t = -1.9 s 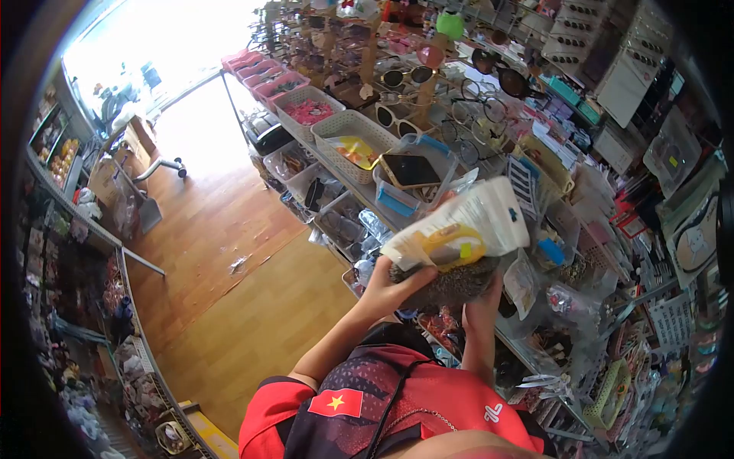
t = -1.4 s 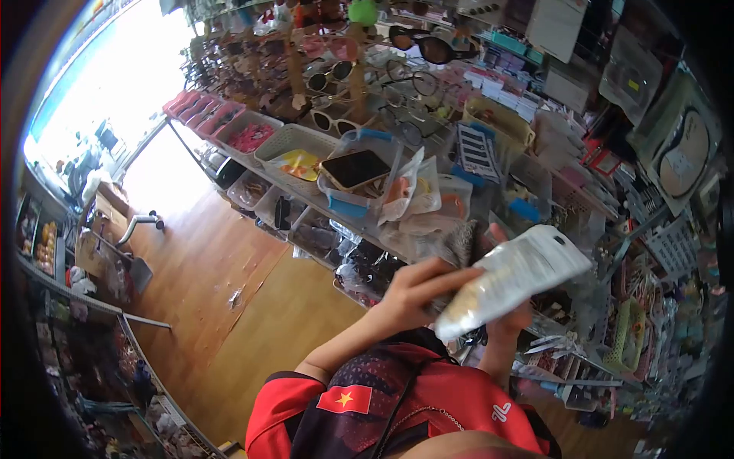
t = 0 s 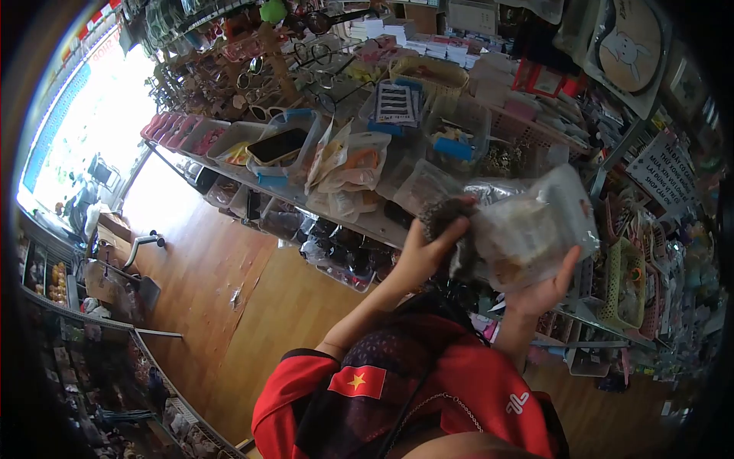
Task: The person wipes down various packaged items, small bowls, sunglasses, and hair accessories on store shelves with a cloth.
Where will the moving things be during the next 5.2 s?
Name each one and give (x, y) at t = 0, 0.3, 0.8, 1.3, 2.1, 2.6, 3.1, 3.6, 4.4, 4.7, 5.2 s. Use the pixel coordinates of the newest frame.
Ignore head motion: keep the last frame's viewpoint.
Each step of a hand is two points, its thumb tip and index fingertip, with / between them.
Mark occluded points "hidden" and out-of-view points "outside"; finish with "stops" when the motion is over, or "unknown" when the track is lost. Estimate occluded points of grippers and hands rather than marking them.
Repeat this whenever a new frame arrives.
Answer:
gray cleaning cloth: (450, 229) (505, 270) (518, 285) (520, 249) (538, 285) (541, 293) (544, 294) (543, 283) (540, 251) (524, 293) (532, 274)
white pouch with yellow accessory: (534, 229) (539, 240) (555, 243) (544, 249) (529, 242) (567, 249) (579, 253) (579, 251) (548, 263) (578, 253) (573, 264)
left hand: (461, 225)/(459, 190) (506, 289)/(517, 229) (525, 285)/(538, 234) (520, 258)/(545, 224) (529, 284)/(567, 265) (525, 291)/(564, 269) (532, 300)/(568, 291) (528, 289)/(564, 276) (536, 255)/(568, 232) (524, 298)/(545, 280) (534, 280)/(557, 257)
right hand: (582, 251)/(565, 214) (580, 271)/(555, 222) (584, 274)/(569, 227) (587, 261)/(560, 215) (572, 257)/(547, 220) (603, 277)/(575, 223) (607, 285)/(589, 229) (611, 282)/(591, 226) (584, 275)/(557, 222) (615, 286)/(597, 227) (602, 297)/(579, 235)

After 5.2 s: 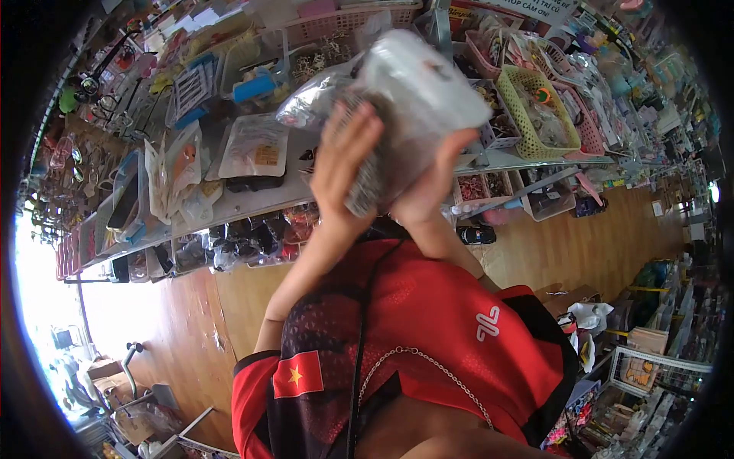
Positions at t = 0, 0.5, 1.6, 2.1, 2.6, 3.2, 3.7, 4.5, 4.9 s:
gray cleaning cloth: (365, 158) (337, 138) (404, 198) (405, 183) (365, 134) (363, 129) (290, 125) (223, 147) (195, 191)
white pouch with yellow accessory: (413, 115) (399, 127) (433, 152) (393, 97) (397, 103) (393, 107) (326, 130) (251, 119) (197, 157)
left hand: (378, 162)/(379, 120) (353, 141)/(349, 90) (435, 218)/(423, 153) (419, 179)/(421, 147) (391, 150)/(381, 96) (381, 143)/(384, 98) (323, 129)/(311, 79) (235, 155)/(228, 118) (206, 193)/(203, 147)
right hand: (484, 132)/(403, 78) (469, 129)/(398, 86) (473, 140)/(411, 113) (451, 122)/(393, 108) (442, 128)/(386, 99) (453, 134)/(398, 98) (383, 132)/(332, 112) (293, 154)/(264, 139) (222, 207)/(234, 161)

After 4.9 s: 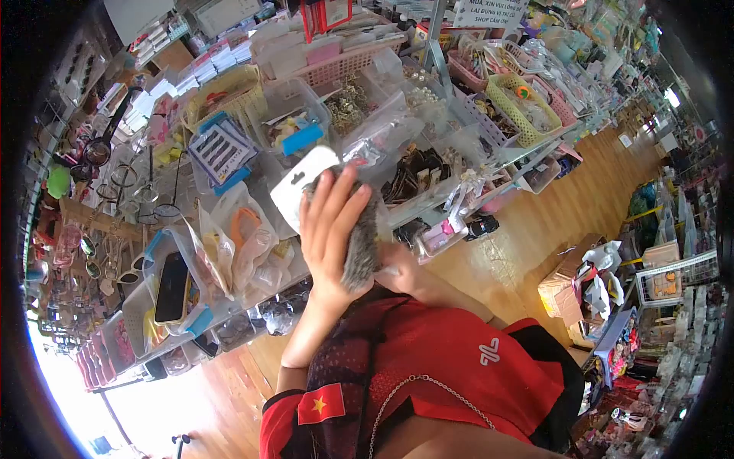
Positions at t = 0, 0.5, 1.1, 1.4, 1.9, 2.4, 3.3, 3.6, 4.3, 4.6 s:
gray cleaning cloth: (356, 235) (353, 245) (337, 252) (359, 262) (301, 296) (263, 304) (265, 277) (265, 271) (290, 270) (285, 265)
white pouch with yellow accessory: (321, 207) (395, 251) (420, 228) (420, 251) (390, 171) (273, 200) (284, 203) stops
left hand: (368, 234)/(359, 190) (391, 254)/(371, 199) (373, 248)/(344, 200) (407, 263)/(384, 223) (342, 270)/(316, 260) (289, 280)/(262, 266) (290, 261)/(269, 244) (292, 258)/(274, 241) (316, 266)/(305, 240) (312, 256)/(294, 235)
right hand: (366, 248)/(346, 206) (398, 270)/(381, 221) (431, 261)/(428, 216) (421, 272)/(410, 238) (395, 228)/(405, 181) (281, 243)/(266, 204) unknown

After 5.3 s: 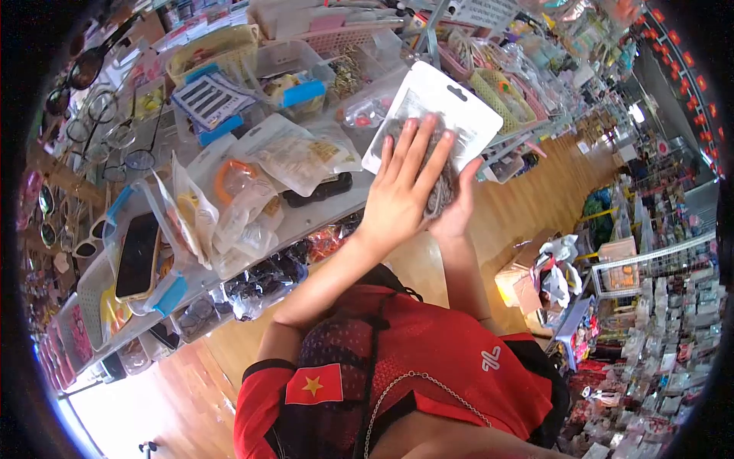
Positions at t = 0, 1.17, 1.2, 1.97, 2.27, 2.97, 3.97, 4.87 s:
gray cleaning cloth: (427, 172) (443, 197) (443, 191) (423, 164) (418, 191) (449, 218) (467, 212) (424, 175)
white pouch with pale purple accessory: (434, 132) (429, 152) (427, 152) (407, 181) (435, 164) (467, 144) (460, 144) (396, 162)
left hand: (436, 189)/(450, 137) (443, 199)/(471, 165) (445, 194)/(472, 159) (421, 166)/(439, 133) (410, 200)/(428, 158) (421, 222)/(451, 172) (437, 226)/(478, 176) (409, 187)/(437, 116)
right hand: (480, 163)/(443, 129) (482, 180)/(456, 139) (483, 182)/(459, 138) (453, 193)/(409, 154) (471, 186)/(431, 150) (503, 184)/(452, 148) (496, 196)/(461, 151) (427, 203)/(409, 163)

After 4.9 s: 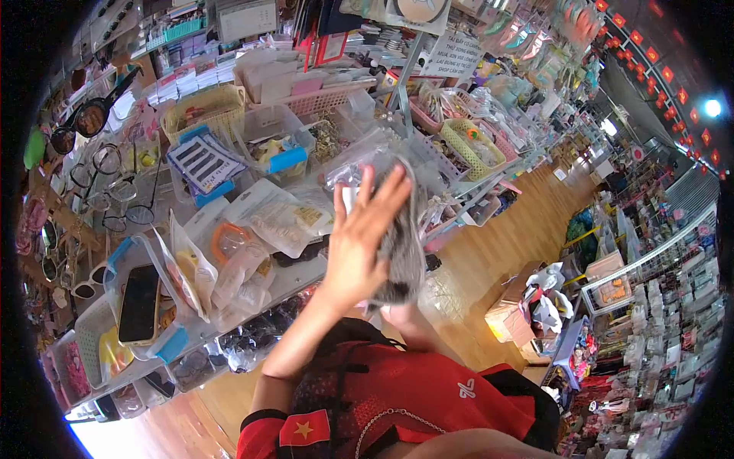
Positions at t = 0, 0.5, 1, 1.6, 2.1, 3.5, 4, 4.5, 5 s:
gray cleaning cloth: (396, 235) (408, 254) (436, 253) (429, 206) (437, 210) (441, 250) (451, 288) (432, 281) (441, 255)
white pouch with pale purple accessory: (373, 224) (407, 222) (450, 214) (430, 245) (421, 248) (521, 264) (472, 261) (469, 262) (457, 287)
left hand: (385, 247)/(403, 183) (412, 280)/(418, 229) (433, 282)/(438, 244) (438, 211)/(436, 171) (448, 229)/(464, 190) (458, 232)/(447, 235) (475, 297)/(488, 261) (463, 294)/(475, 260) (461, 260)/(462, 225)
right hand: (401, 259)/(385, 224) (441, 249)/(403, 219) (479, 243)/(446, 212) (456, 257)/(422, 222) (455, 236)/(440, 212) (542, 263)/(526, 250) (474, 262)/(450, 245) (505, 280)/(478, 243) (491, 282)/(463, 252)

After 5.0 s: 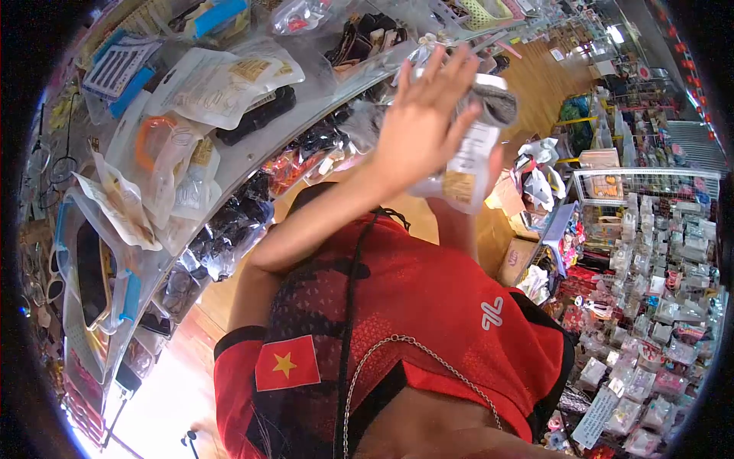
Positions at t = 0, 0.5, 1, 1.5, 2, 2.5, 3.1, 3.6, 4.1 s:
gray cleaning cloth: (447, 103) (423, 102) (458, 138) (474, 153) (406, 98) (439, 102) (468, 131) (428, 124) (406, 112)
white pouch with pale purple accessory: (464, 149) (422, 163) (440, 103) (479, 105) hidden hidden hidden hidden hidden
left hand: (476, 112)/(479, 65) (504, 115)/(525, 69) (488, 168)/(519, 124) (463, 171)/(485, 115) (467, 120)/(494, 75) (472, 138)/(511, 96) (454, 187)/(509, 150) (429, 145)/(454, 71) (426, 169)/(470, 111)
right hand: (512, 149)/(472, 104) (469, 124)/(434, 96) (500, 118)/(472, 86) (519, 129)/(489, 91) unknown

